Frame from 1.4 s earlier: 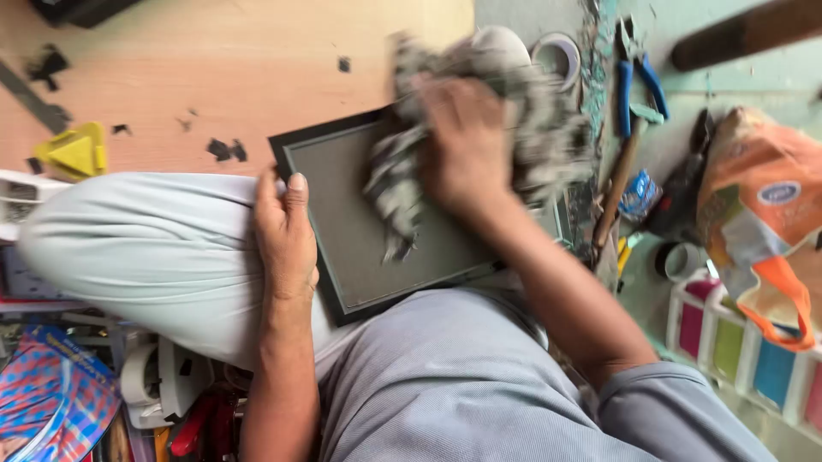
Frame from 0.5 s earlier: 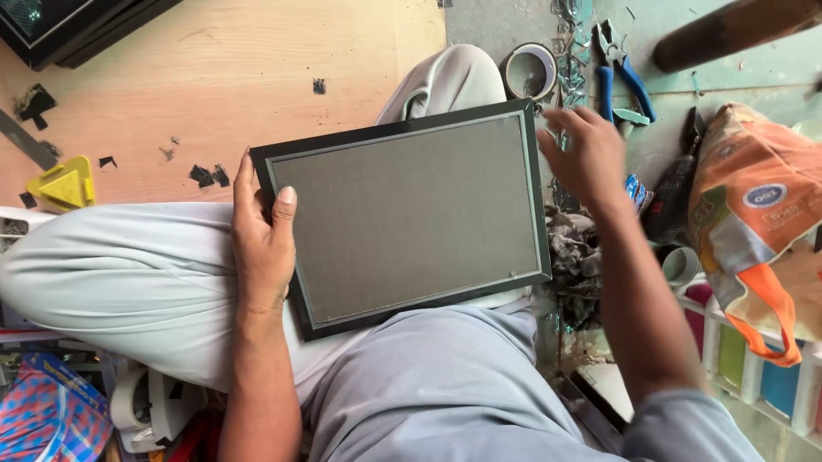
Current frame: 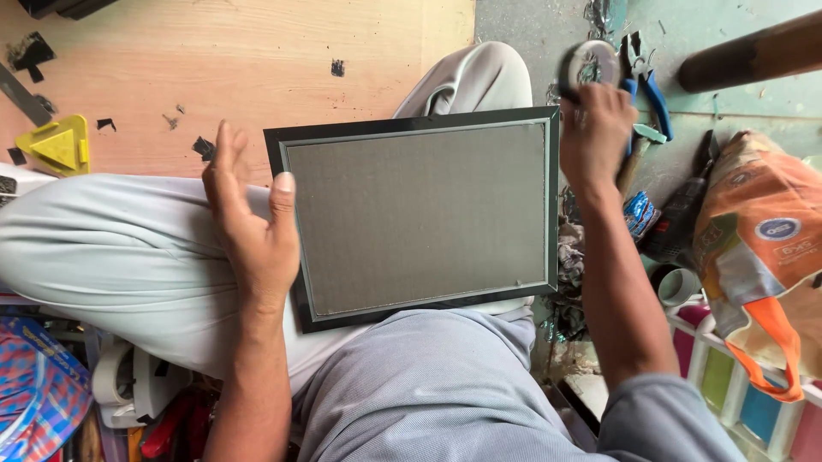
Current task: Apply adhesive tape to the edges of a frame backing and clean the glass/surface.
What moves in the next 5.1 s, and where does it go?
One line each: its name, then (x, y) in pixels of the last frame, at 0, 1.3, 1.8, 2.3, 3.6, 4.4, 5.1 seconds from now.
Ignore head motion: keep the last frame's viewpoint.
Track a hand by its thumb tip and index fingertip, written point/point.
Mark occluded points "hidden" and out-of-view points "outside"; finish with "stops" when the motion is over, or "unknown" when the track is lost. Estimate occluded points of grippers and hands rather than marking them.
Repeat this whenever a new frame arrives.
black picture frame with grey backing: (417, 216) (417, 216) (425, 210) (434, 216) (406, 219) (415, 226) (418, 232)
roll of black tape: (592, 72) hidden hidden (610, 146) (576, 131) stops
left hand: (289, 173)/(226, 134) (306, 179)/(302, 185) (259, 154)/(260, 171) (266, 155)/(267, 167) (251, 152)/(258, 144) (248, 159)/(268, 147) (271, 170)/(266, 160)

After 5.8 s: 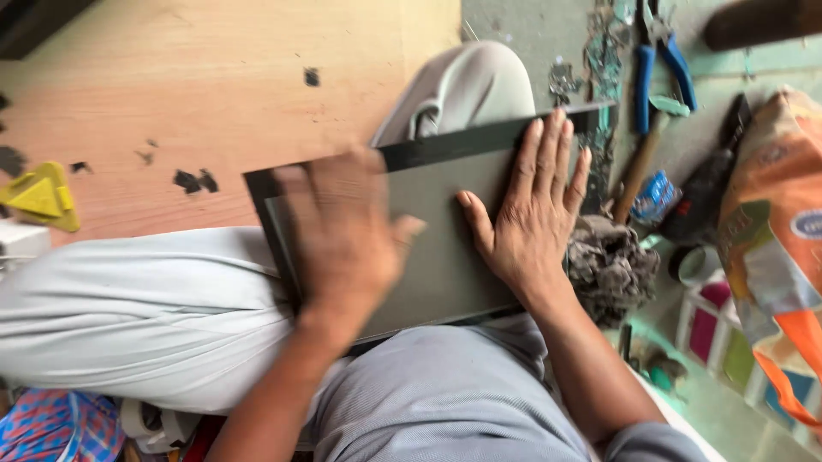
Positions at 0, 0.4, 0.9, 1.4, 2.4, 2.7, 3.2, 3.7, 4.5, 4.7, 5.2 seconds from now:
black picture frame with grey backing: (430, 225) (433, 207) (394, 190) (407, 176) (406, 186) (413, 173) (415, 192) (415, 192) (415, 192) (404, 198) (411, 207)
roll of black tape: (591, 115) (591, 115) (591, 115) (591, 115) (591, 115) (591, 115) (564, 56) (596, 57) outside outside (474, 113)
slim utility knife: hidden hidden hidden hidden (596, 104) (599, 117) (593, 129) (552, 113) hidden hidden hidden
left hand: (416, 214)/(361, 150) (465, 195)/(432, 112) (461, 167)/(466, 97) (469, 152)/(469, 79) (532, 160)/(530, 91) (545, 132)/(515, 11) (580, 34)/(564, 19) (577, 67)/(590, 56) (591, 39)/(601, 9) (586, 29)/outside (448, 163)/(457, 145)
right hand: (461, 190)/(540, 123) (478, 165)/(558, 108) (473, 136)/(506, 79) (482, 137)/(530, 80) (585, 137)/(582, 142) (598, 152)/(609, 123) (586, 151)/(576, 134) (550, 121)/(554, 99) (565, 118)/(587, 71) (536, 131)/(556, 71) (557, 167)/(574, 122)

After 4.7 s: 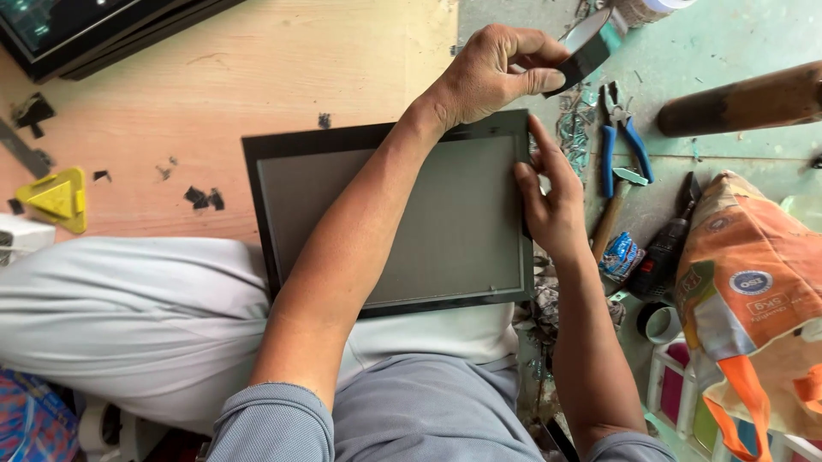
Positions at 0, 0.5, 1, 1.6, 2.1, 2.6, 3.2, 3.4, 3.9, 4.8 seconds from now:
black picture frame with grey backing: (396, 216) (401, 226) (381, 233) (381, 233) (381, 233) (393, 227) (398, 224) (402, 226) (396, 228) (384, 224)
roll of black tape: (587, 49) (459, 152) (413, 213) (397, 210) (559, 182) (627, 171) (600, 178) (593, 177) (577, 177) (556, 167)
left hand: (560, 86)/(569, 62) (436, 186)/(445, 172) (420, 256)/(415, 209) (376, 227)/(364, 215) (238, 152)/(237, 161) (255, 139)/(254, 152) (260, 135)/(253, 150) (263, 138)/(255, 153) (265, 140)/(246, 150) (189, 148)/(264, 143)
right hand: (517, 168)/(534, 119) (534, 201)/(551, 163) (419, 255)/(439, 231) (396, 256)/(421, 238) unknown

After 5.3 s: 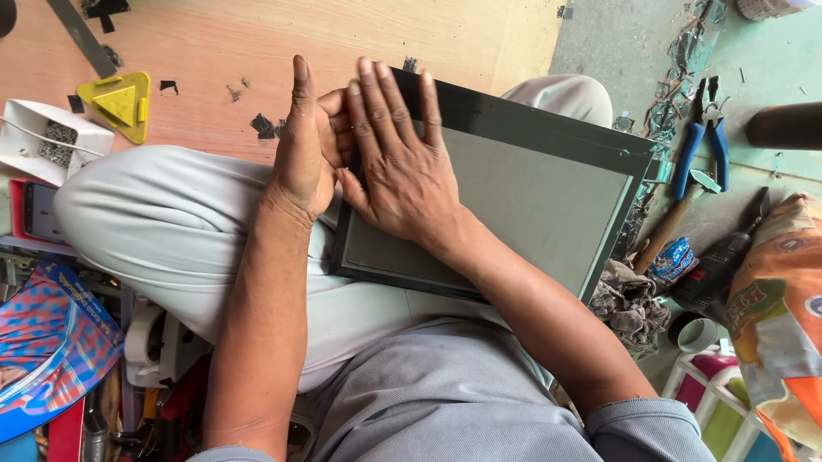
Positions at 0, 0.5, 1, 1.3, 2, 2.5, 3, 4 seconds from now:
black picture frame with grey backing: (485, 190) (498, 196) stops
roll of black tape: (655, 168) (655, 168) (655, 168) (655, 168) (655, 168) (658, 164) (734, 190) (629, 140)
slim utility knife: hidden hidden hidden hidden hidden (652, 224) (636, 215) hidden
left hand: (285, 59)/(376, 81) (381, 87)/(393, 85) (389, 89)/(391, 100) (393, 91)/(391, 91) (378, 76)/(370, 30) (674, 171)/(660, 154) (694, 203)/(715, 201) (588, 202)/(606, 172)
right hand: (333, 167)/(358, 82) (396, 189)/(446, 104) (560, 197)/(645, 152) (593, 219)/(647, 177) (627, 181)/(634, 187) (635, 221)/(646, 220) (620, 224)/(636, 212) (612, 155)/(645, 113)

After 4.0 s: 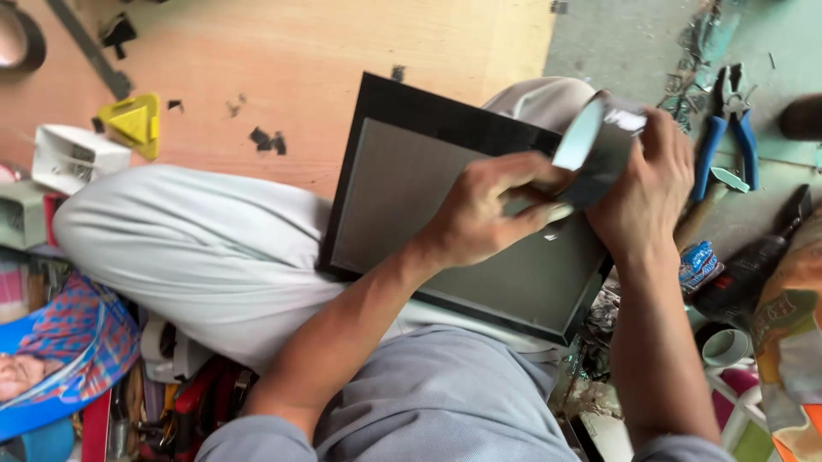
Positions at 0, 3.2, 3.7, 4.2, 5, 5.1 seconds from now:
black picture frame with grey backing: (475, 212) (492, 194) stops
roll of black tape: (597, 149) (638, 138) (629, 141) (557, 120) (525, 87) (522, 92)
left hand: (560, 213)/(575, 182) (600, 194)/(622, 172) (595, 197)/(615, 173) (538, 174)/(548, 156) (478, 99)/(473, 30) (474, 95)/(473, 38)

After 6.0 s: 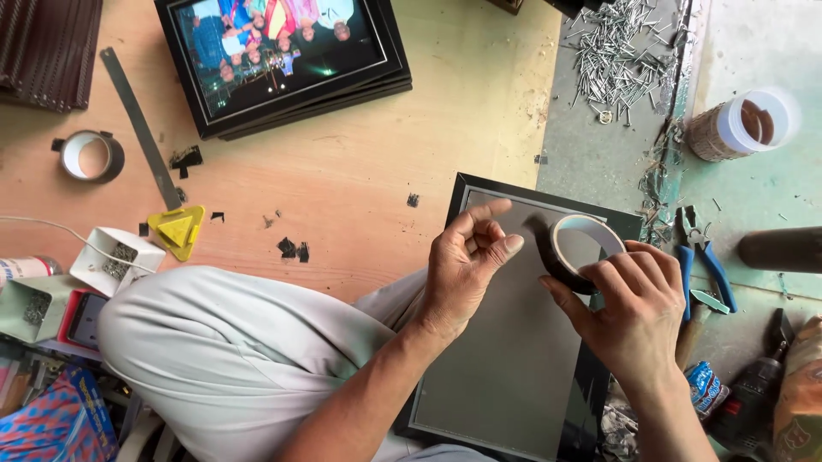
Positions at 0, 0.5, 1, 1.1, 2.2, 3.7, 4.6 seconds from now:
roll of black tape: (582, 253) (585, 257) (567, 265) (561, 267) (689, 256) (642, 244) hidden
left hand: (515, 237)/(509, 208) (506, 223)/(511, 215) (525, 247)/(536, 234) (524, 246)/(524, 243) (450, 186)/(444, 199) (443, 192)/(466, 185) (470, 219)/(468, 191)
right hand: (544, 283)/(587, 279) (545, 289)/(587, 286) (537, 306)/(577, 294) (533, 308)/(571, 298) (700, 250)/(704, 261) (436, 273)/(478, 201) (560, 282)/(619, 240)

